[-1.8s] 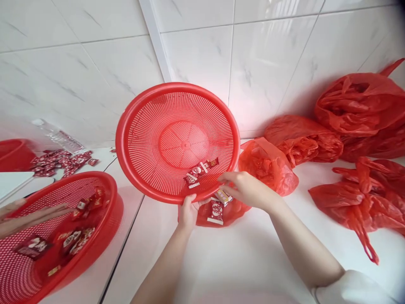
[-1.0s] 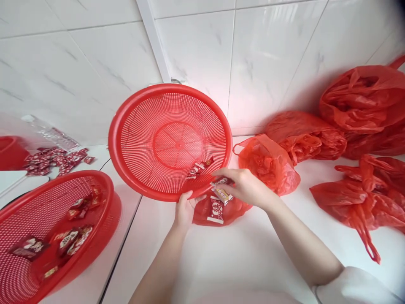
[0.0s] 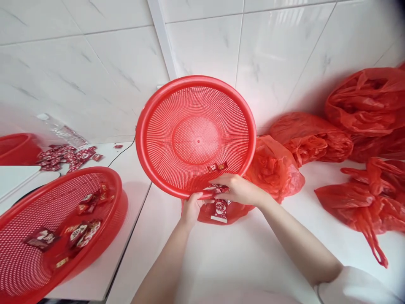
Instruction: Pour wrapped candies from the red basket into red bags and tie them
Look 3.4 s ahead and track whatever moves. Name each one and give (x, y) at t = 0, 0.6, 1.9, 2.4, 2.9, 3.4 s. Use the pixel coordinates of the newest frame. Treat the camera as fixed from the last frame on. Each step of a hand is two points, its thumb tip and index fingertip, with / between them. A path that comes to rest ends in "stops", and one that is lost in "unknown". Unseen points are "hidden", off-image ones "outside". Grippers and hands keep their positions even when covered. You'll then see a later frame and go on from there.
red perforated plastic basket: (196, 138) (186, 137) (200, 137) (200, 140) (181, 137) (170, 136)
red and white wrapped candy: (210, 169) (223, 169) (238, 196) stops
small dark red wrapped candy: (222, 166) (222, 166) (227, 169) (221, 188) (224, 181) hidden
left hand: (204, 192)/(208, 185) (199, 189)/(203, 185) (208, 195)/(209, 185) (206, 192)/(208, 182) (196, 188)/(200, 182) (192, 187)/(194, 180)

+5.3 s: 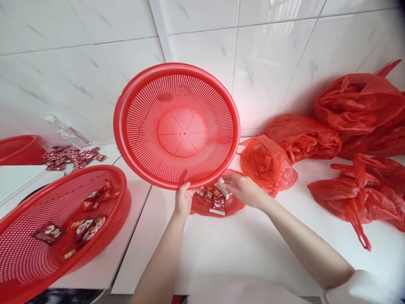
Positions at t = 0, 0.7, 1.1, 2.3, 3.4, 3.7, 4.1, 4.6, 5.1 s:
red perforated plastic basket: (178, 127) (265, 52) (311, 42) outside (45, 220) stops
red perforated plastic basket: (61, 225) (50, 233) (102, 200) (167, 154) (171, 149) stops
red plastic bag: (216, 199) (216, 199) (216, 199) (216, 199) (209, 198) (217, 194) (217, 194) (224, 173) (240, 208)
left hand: (190, 181)/(193, 176) (139, 189)/(129, 191) (169, 185)/(160, 187) (179, 179)/(177, 172) (196, 199)/(190, 193) (192, 197)/(189, 194) (187, 193)/(184, 199) (170, 157)/(156, 130) (239, 179)/(239, 193)

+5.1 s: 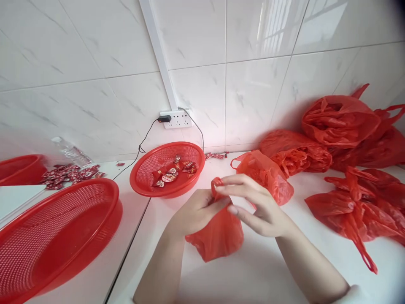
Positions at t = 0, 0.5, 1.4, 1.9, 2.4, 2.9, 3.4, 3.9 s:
red plastic bag: (216, 231) (214, 211) (218, 218) (216, 210) (216, 207) (227, 196) (224, 202) (226, 203)
left hand: (231, 197)/(232, 211) (211, 174)/(224, 176) (205, 192)/(213, 197) (219, 202)/(220, 201) (206, 181)/(216, 182) (176, 180)/(181, 189) (198, 191)/(198, 193) (189, 185)/(189, 185)
right hand: (232, 210)/(217, 191) (240, 175)/(239, 171) (223, 200)/(212, 173) (227, 176)/(227, 177) (236, 171)/(234, 169) (287, 145)/(276, 148) (244, 169)/(244, 167) (236, 198)/(230, 201)

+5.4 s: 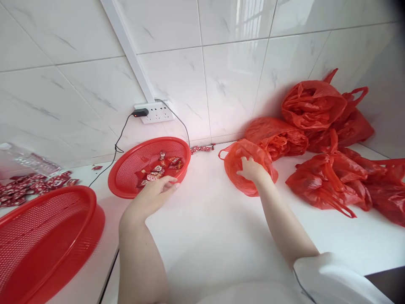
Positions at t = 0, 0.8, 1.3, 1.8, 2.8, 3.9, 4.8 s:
red plastic bag: (248, 164) (204, 171) (180, 165) (187, 158) (222, 169) (207, 189) (205, 212)
left hand: (178, 184)/(179, 182) (209, 172)/(209, 166) (159, 158)/(163, 154) (173, 159)/(177, 156) (184, 169)/(186, 161) (198, 209)/(198, 183) (195, 215)/(195, 208)
right hand: (240, 170)/(240, 161) (225, 174)/(219, 155) (238, 156)/(235, 154) (224, 166)/(213, 163) (238, 163)/(243, 174) (254, 166)/(250, 167) unknown

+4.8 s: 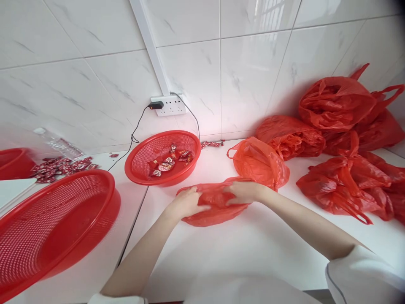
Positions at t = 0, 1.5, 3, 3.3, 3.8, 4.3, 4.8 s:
red perforated plastic basket: (163, 158) (163, 158) (195, 148) (194, 146) (178, 148) (170, 145) (185, 147)
red plastic bag: (214, 203) (210, 198) (204, 182) stops
white and red patterned snack packet: (166, 166) (166, 166) (203, 180) (202, 180) (214, 176) (211, 184) hidden
dark red and white snack packet: hidden hidden hidden hidden (192, 177) (192, 177) (201, 182)
left hand: (203, 205)/(202, 199) (205, 200)/(204, 185) (196, 193)/(197, 183) (196, 192)/(196, 182) (189, 188)/(190, 181) (185, 188)/(183, 179) (194, 191)/(195, 182)

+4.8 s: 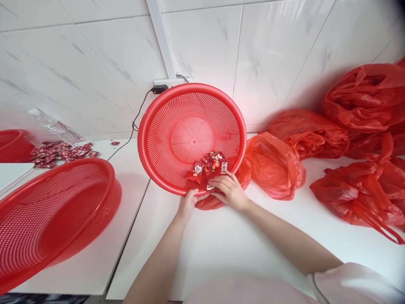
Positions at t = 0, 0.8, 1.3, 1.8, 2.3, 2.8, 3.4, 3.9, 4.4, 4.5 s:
red perforated plastic basket: (192, 140) (180, 138) (176, 137) (164, 135) (161, 133) (165, 132) stops
left hand: (199, 188)/(201, 179) (191, 184)/(188, 174) (189, 184)/(189, 178) (185, 183)/(184, 175) (185, 183)/(182, 173) (186, 183)/(183, 172) stops
right hand: (214, 193)/(209, 185) (220, 180)/(222, 179) (216, 185)/(220, 176) (214, 187)/(215, 178) (214, 188)/(215, 178) (214, 189)/(215, 179) (213, 191)/(213, 184) stops

